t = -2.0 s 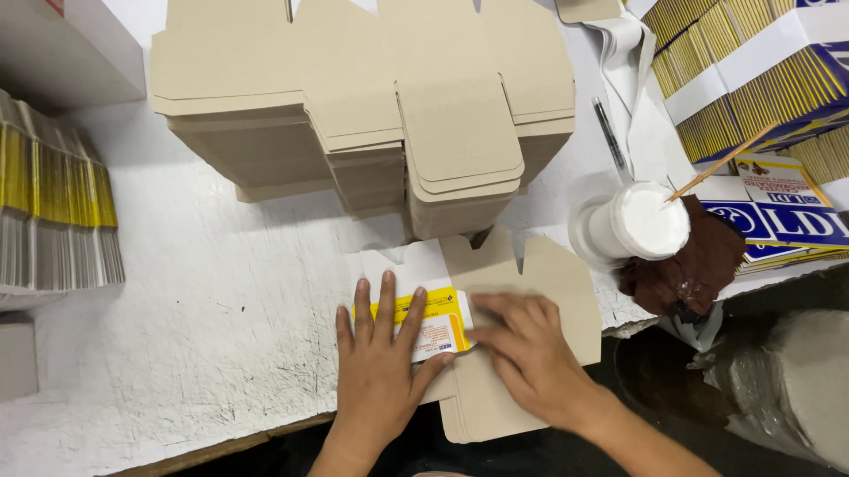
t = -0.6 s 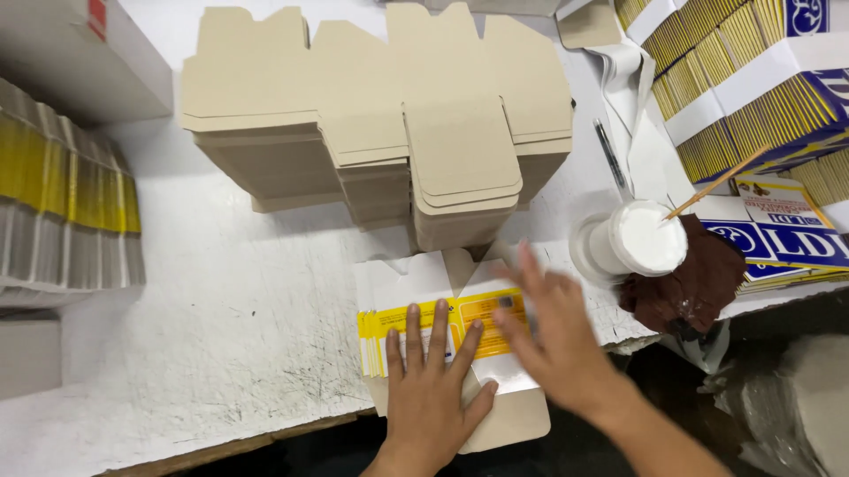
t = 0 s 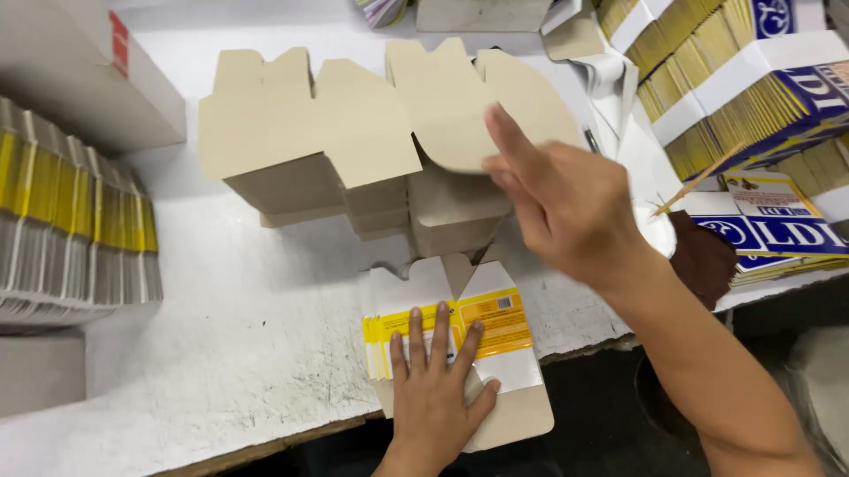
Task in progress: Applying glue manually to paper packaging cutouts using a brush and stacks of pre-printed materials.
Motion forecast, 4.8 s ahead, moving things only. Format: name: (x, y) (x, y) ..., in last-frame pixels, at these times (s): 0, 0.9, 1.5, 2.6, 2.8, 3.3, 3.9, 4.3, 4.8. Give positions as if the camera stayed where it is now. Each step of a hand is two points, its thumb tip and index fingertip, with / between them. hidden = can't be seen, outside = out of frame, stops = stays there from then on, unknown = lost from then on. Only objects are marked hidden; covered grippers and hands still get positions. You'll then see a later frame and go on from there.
yellow-printed cardboard carton blank: (405, 117) (467, 332) (471, 337) (470, 341) (466, 340) (462, 339) (482, 377) hidden hidden
yellow-printed cardboard carton blank: hidden (395, 118) (395, 118) (395, 118) (395, 118) (395, 118) (441, 243) (448, 355) (463, 338)
left hand: (494, 382)/(475, 322) (420, 383)/(405, 315) (452, 366)/(416, 301) (450, 364)/(415, 301) (454, 364)/(419, 302) (485, 377)/(464, 314) (484, 380)/(460, 315) (469, 379)/(439, 317) (403, 365)/(394, 316)
right hand: (503, 198)/(497, 130) (488, 342)/(493, 286) (494, 331)/(467, 316) (506, 355)/(507, 291) (491, 347)/(494, 291) (492, 284)/(494, 220) (584, 371)/(563, 342) (485, 382)/(485, 320) (485, 336)/(485, 285)

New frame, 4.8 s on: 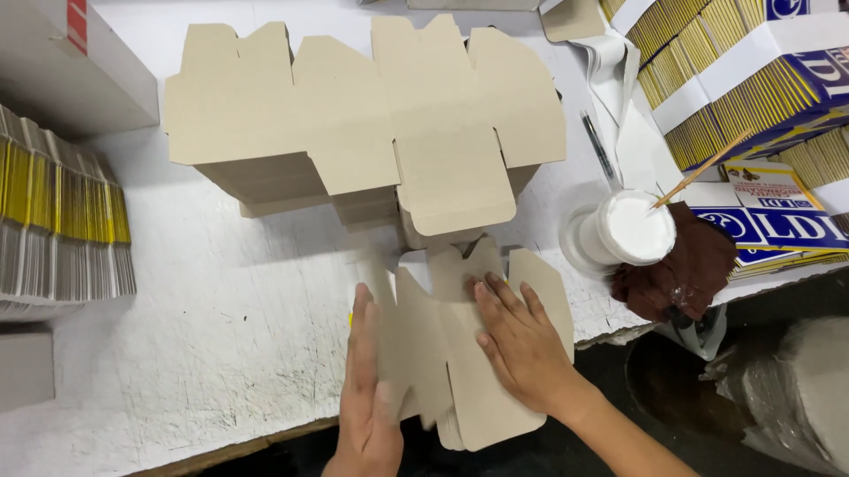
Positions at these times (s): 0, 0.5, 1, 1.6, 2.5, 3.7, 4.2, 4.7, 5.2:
yellow-printed cardboard carton blank: (458, 338) (466, 341) (476, 338) (477, 335) (465, 339) (455, 340) stops
left hand: (396, 371)/(386, 318) (420, 358)/(397, 306) (439, 367)/(404, 303) (441, 364)/(407, 302) (448, 366)/(417, 306) (440, 361)/(415, 306) (454, 360)/(443, 304) unknown
right hand: (480, 336)/(480, 284) (536, 325)/(563, 258) (612, 262)/(638, 224) (648, 292)/(637, 270) (485, 348)/(467, 328) (473, 341)/(478, 283) (466, 348)/(480, 284) (474, 341)/(483, 285) (474, 345)/(493, 286)

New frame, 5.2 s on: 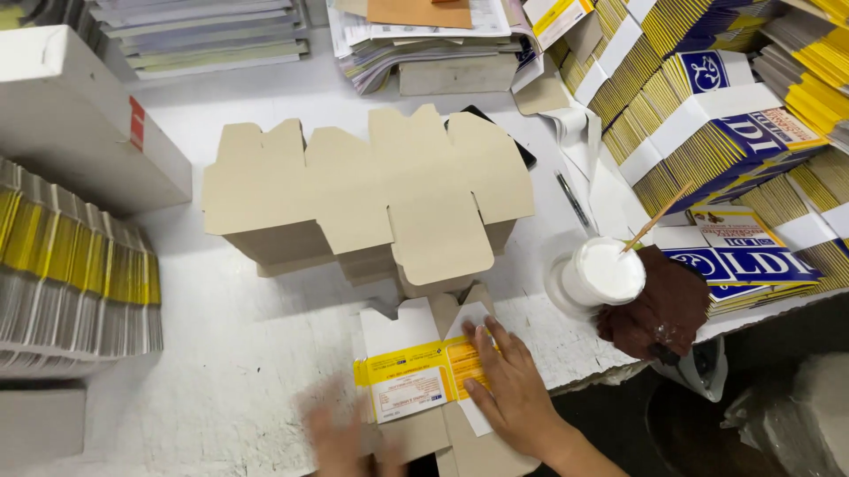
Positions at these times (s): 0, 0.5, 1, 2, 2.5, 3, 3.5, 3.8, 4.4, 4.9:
yellow-printed cardboard carton blank: (382, 187) (382, 187) (382, 187) (372, 194) (432, 387) (457, 382) stops
left hand: (418, 430)/(398, 377) (476, 411)/(461, 356) stops
right hand: (467, 382)/(479, 324) (474, 370)/(482, 304) (446, 272)/(421, 224) (484, 275)/(451, 241) (482, 409)/(477, 355) (479, 394)/(478, 344) (478, 405)/(491, 338) (475, 394)/(478, 335) (477, 370)/(449, 356) (482, 379)/(453, 368)

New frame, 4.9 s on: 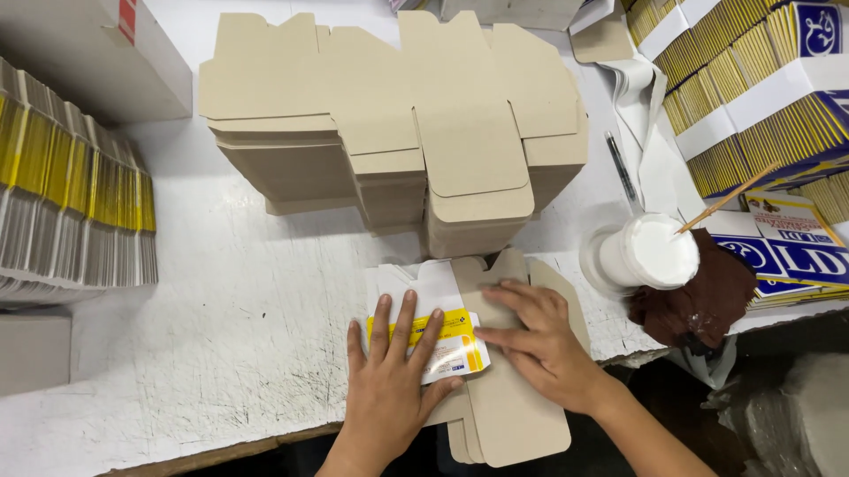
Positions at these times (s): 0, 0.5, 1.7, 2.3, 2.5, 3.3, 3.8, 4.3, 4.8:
yellow-printed cardboard carton blank: (409, 91) (409, 91) (409, 91) (402, 100) (414, 129) (428, 126) (458, 359) (482, 354) (489, 348)
left hand: (462, 381)/(438, 312) (454, 379)/(435, 306) (466, 361)/(438, 306) (486, 385)/(470, 322) (486, 384)/(469, 321) (485, 386)/(468, 323) (466, 388)/(449, 338) (439, 378)/(423, 312) (433, 363)/(418, 306)
right hand: (505, 351)/(476, 335) (604, 342)/(607, 300) (489, 364)/(493, 306) (466, 243)/(456, 163) (544, 308)/(516, 269) (533, 227)/(510, 179) (491, 394)/(491, 335) (496, 373)/(506, 308) (630, 289)/(662, 250)

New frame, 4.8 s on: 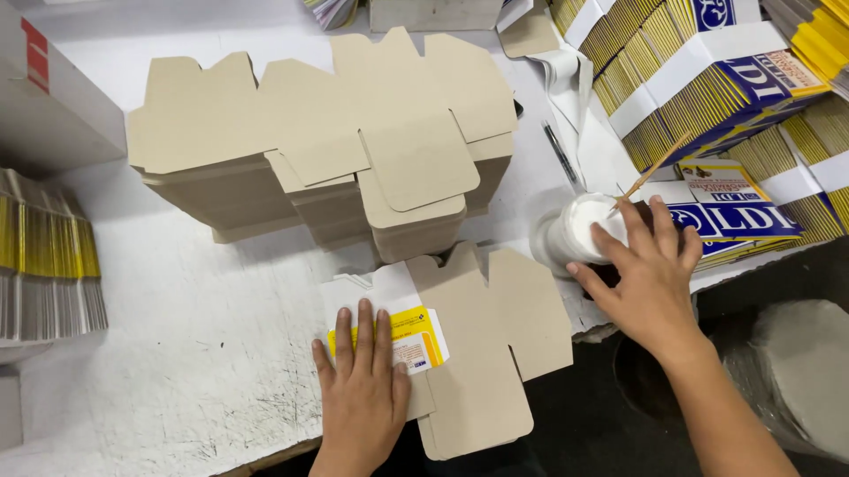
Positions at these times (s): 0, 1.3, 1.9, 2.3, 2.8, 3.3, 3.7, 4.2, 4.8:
yellow-printed cardboard carton blank: (451, 344) (437, 349) (442, 348) (432, 352) (430, 351) (430, 360) (426, 359) (426, 359) hidden
yellow-printed cardboard carton blank: (348, 117) (348, 117) (348, 117) (348, 117) (348, 117) (348, 117) (345, 126) (343, 126) (423, 355)
left hand: (400, 367)/(378, 314) (428, 377)/(392, 317) (427, 375)/(391, 317) (423, 375)/(387, 317) (425, 378)/(391, 320) (468, 390)/(447, 334) (468, 389)/(446, 333) (467, 388)/(446, 332) (460, 387)/(439, 340)
right hand: (575, 269)/(599, 228) (459, 334)/(437, 319) (564, 333)/(538, 291) (468, 355)/(462, 296) (457, 351)/(457, 295) (465, 317)/(468, 253) (416, 223)/(382, 125) (433, 209)/(409, 159) (454, 378)/(454, 318)

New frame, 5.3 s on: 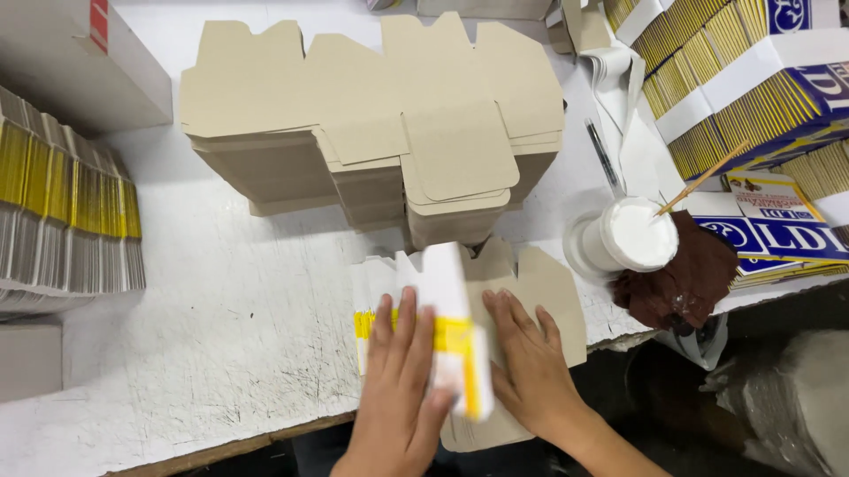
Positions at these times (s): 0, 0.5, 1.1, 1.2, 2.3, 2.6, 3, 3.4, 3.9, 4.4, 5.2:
yellow-printed cardboard carton blank: (471, 338) (466, 343) (465, 339) (468, 341) (458, 344) (456, 341) (455, 343) (454, 364) (469, 399) (469, 399) hidden
yellow-printed cardboard carton blank: (393, 98) (393, 98) (393, 98) (393, 98) (393, 98) (393, 98) (393, 98) (393, 98) (397, 125) (423, 237) (453, 344)
left hand: (424, 386)/(398, 309) (448, 369)/(416, 304) (449, 368)/(416, 303) (448, 369)/(414, 304) (446, 367)/(412, 305) (448, 368)/(411, 304) (450, 365)/(413, 306) (487, 373)/(470, 314) (488, 376)/(472, 317) (485, 379)/(463, 324) (471, 380)/(461, 337)
right hand: (485, 361)/(500, 293) (497, 334)/(467, 317) (534, 377)/(507, 349) (574, 337)/(577, 291) (492, 348)/(499, 293) (494, 348)/(502, 293) (490, 346)/(491, 292) (498, 331)/(507, 262) (502, 199)/(450, 154) (543, 347)/(508, 316) (492, 326)/(491, 275)

